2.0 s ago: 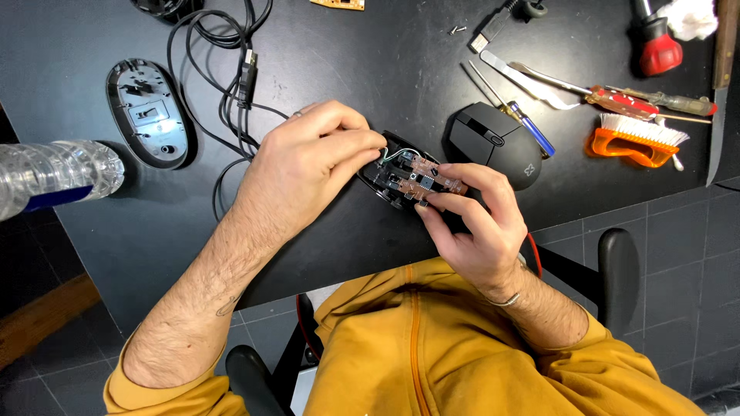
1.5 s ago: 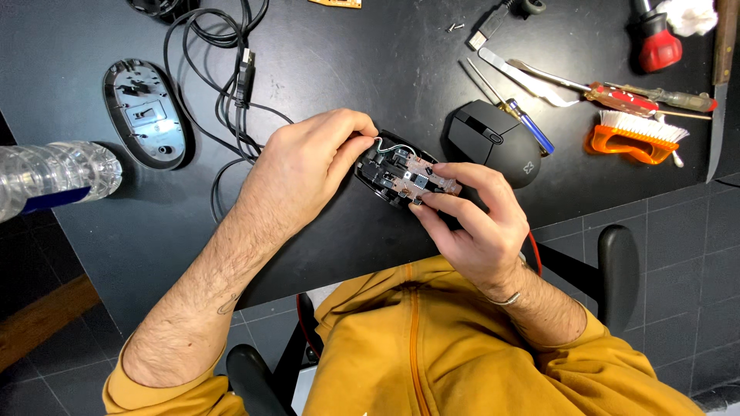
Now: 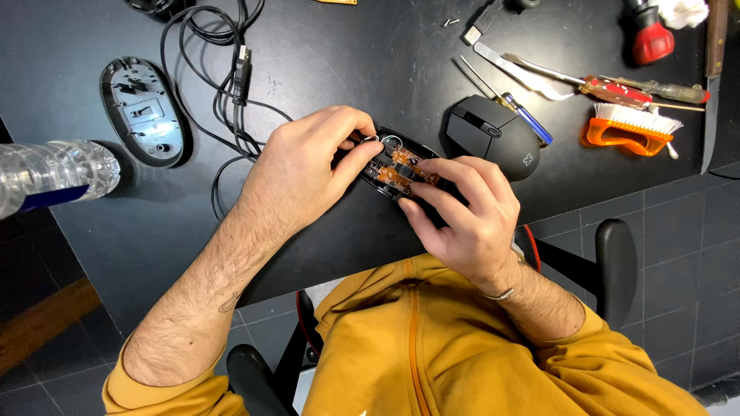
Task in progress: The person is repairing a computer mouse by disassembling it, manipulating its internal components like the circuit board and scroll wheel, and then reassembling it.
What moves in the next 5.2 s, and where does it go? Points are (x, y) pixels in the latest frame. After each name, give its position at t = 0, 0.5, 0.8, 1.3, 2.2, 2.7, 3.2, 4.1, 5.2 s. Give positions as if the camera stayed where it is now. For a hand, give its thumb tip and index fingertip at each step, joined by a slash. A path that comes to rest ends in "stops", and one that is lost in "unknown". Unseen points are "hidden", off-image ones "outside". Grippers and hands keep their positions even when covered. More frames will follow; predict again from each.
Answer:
left hand: (378, 145)/(368, 141) (381, 150)/(372, 136) (382, 146)/(373, 135) (394, 162)/(390, 132) (383, 192)/(396, 127) (382, 192)/(396, 127) (377, 182)/(397, 125) (357, 128)/(366, 137) (352, 118)/(358, 117)
right hand: (405, 190)/(413, 188) (403, 195)/(410, 182) (406, 203)/(422, 191) (412, 198)/(419, 185) (407, 194)/(405, 169) (410, 193)/(411, 171) (403, 194)/(410, 170) (403, 197)/(407, 168) (402, 199)/(408, 163)

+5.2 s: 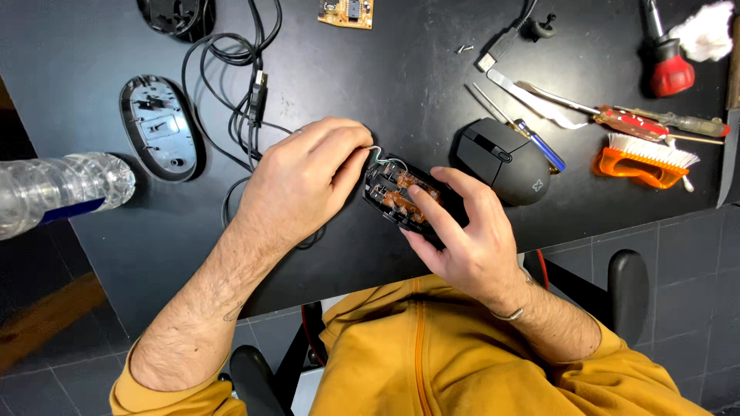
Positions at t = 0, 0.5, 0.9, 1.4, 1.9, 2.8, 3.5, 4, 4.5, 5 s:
orange circuit board with scroll wheel: (408, 196) (406, 198) (406, 197) (402, 194) (405, 189) (422, 189) (419, 190) (420, 186) (417, 186) (414, 185)
black USB mouse cable: (245, 127) (243, 131) (243, 133) (243, 132) (241, 136) (227, 132) (230, 130) (234, 130) (238, 131) (243, 136)
left hand: (360, 144)/(366, 143) (373, 163)/(386, 161) (370, 161)/(376, 163) (365, 160)/(369, 158) (360, 161)/(360, 171) (367, 172)/(370, 177) (365, 164)/(370, 171) (365, 163)/(368, 171) (371, 168)/(371, 179) (364, 170)/(376, 171)
right hand: (407, 221)/(414, 187) (406, 221)/(407, 184) (407, 223)/(408, 181) (411, 218)/(418, 178) (414, 213)/(431, 166) (429, 211)/(429, 194) (424, 211)/(420, 195) (423, 212)/(420, 193) (420, 212)/(415, 191) (419, 207)/(414, 191)

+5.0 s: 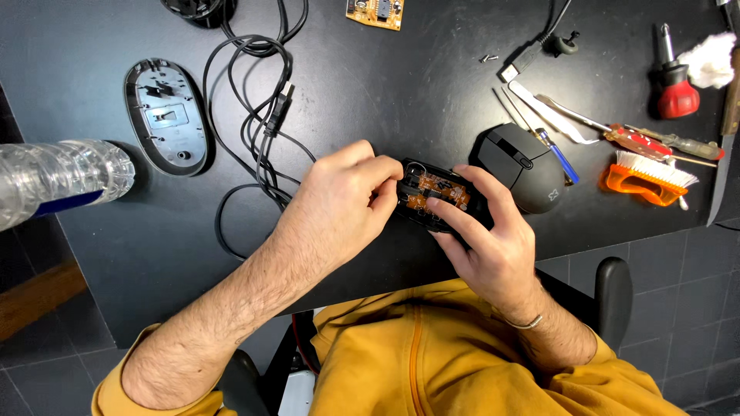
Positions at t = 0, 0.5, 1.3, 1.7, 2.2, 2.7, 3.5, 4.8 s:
black mouse base: (439, 196) (438, 201) (427, 215) (431, 214) stops
orange circuit board with scroll wheel: (434, 193) (430, 197) (422, 215) (425, 216) stops
black USB mouse cable: (262, 133) (264, 133) (266, 133) (266, 133) (266, 134) (266, 132) (277, 126) (279, 130)
left hand: (386, 176)/(398, 177) (393, 178)/(406, 173) (387, 197)/(405, 180) (393, 186)/(405, 182) (383, 180)/(397, 194) (386, 182)/(389, 195) (401, 179)/(410, 178) (399, 179)/(397, 183)
right hand: (437, 216)/(435, 200) (429, 217)/(434, 179) (410, 223)/(418, 170) (412, 220)/(422, 175) (391, 229)/(425, 176) (398, 226)/(428, 176) (405, 220)/(428, 178) (407, 219)/(427, 180)

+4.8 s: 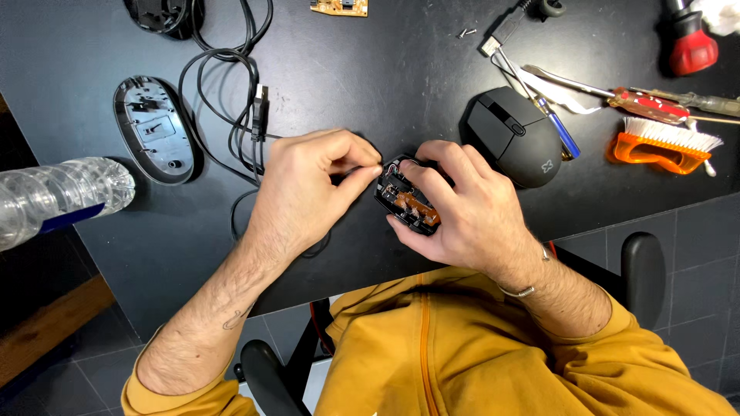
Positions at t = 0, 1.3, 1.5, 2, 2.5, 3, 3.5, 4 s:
black mouse base: (416, 196) (414, 199) (414, 197) (414, 196) (413, 196) (412, 195) (421, 196) (430, 228)
orange circuit board with scroll wheel: (413, 200) (411, 202) (411, 201) (410, 201) (410, 201) (409, 199) (417, 201) (419, 237)
left hand: (376, 168)/(373, 172) (362, 167)/(369, 175) (350, 163)/(368, 175) (343, 163)/(369, 171) (355, 169)/(370, 173) (360, 160)/(373, 164) (378, 174)/(388, 162) (379, 205)/(383, 186)
right hand: (392, 208)/(406, 166) (391, 208)/(399, 169) (390, 206)/(400, 171) (386, 209)/(399, 170) (385, 207)/(401, 169) (386, 206)/(396, 168) (387, 201)/(406, 165) (385, 230)/(415, 200)

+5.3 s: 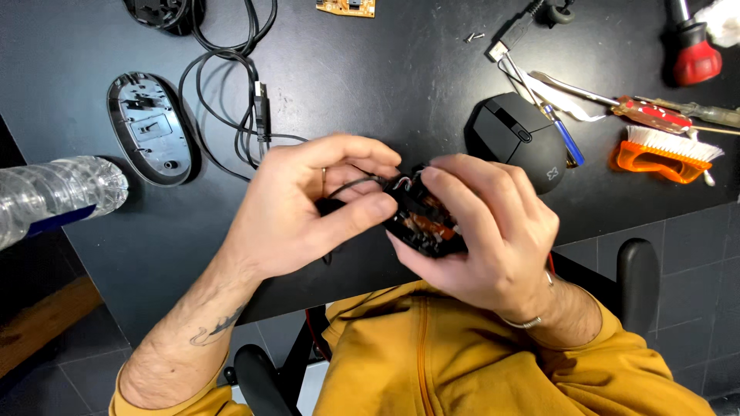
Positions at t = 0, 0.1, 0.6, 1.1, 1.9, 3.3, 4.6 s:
black mouse base: (431, 215) (422, 212) (419, 205) (426, 211) (423, 207) (429, 204) (427, 201)
orange circuit board with scroll wheel: (429, 217) (424, 213) (420, 204) (426, 210) (421, 205) (429, 203) (429, 201)
black mouse top shell with logo: (519, 140) (519, 140) (519, 140) (519, 140) (519, 140) (517, 147) (522, 200)
black USB mouse cable: (249, 129) (249, 132) (251, 154) stops
left hand: (390, 204)/(396, 163) (405, 215)/(406, 158) (398, 204)/(404, 166) (403, 211)/(409, 172) (403, 199)/(410, 158) (395, 230)/(418, 129) (395, 228)/(416, 139)
right hand: (392, 209)/(430, 173) (394, 211)/(429, 170) (432, 231)/(440, 176) (427, 218)/(431, 189) (422, 217)/(435, 175) (506, 175)/(534, 154) (578, 219)/(539, 171)

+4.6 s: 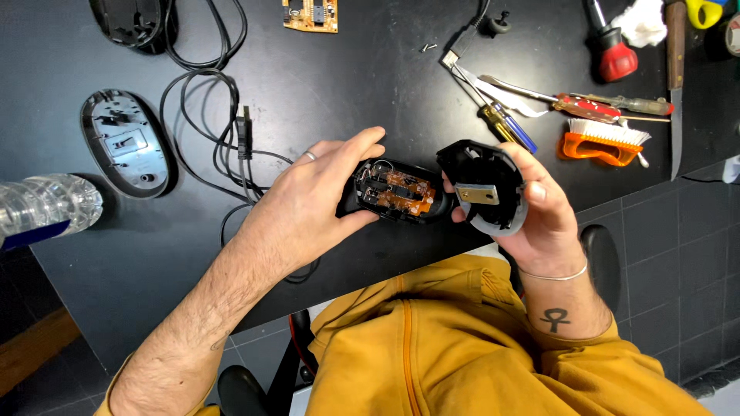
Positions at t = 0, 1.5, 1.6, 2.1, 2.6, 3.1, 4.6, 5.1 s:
black mouse base: (397, 191) (404, 204) (404, 204) (399, 205) (395, 202) (395, 203) (416, 202) (415, 220)
black mouse top shell with logo: (483, 187) (412, 193) (411, 193) (403, 196) (399, 193) (398, 193) (420, 191) (422, 207)
left hand: (370, 220)/(381, 133) (377, 211)/(384, 160) (378, 210)/(385, 164) (374, 217)/(383, 167) (380, 222)/(382, 157) (379, 224)/(383, 156) (406, 230)/(389, 156) (400, 228)/(403, 202)
right hand: (529, 193)/(493, 156) (415, 210)/(423, 197) (412, 211)/(422, 199) (403, 217)/(405, 202) (404, 221)/(401, 198) (405, 225)/(401, 198) (414, 212)/(425, 157) (431, 241)/(417, 167)

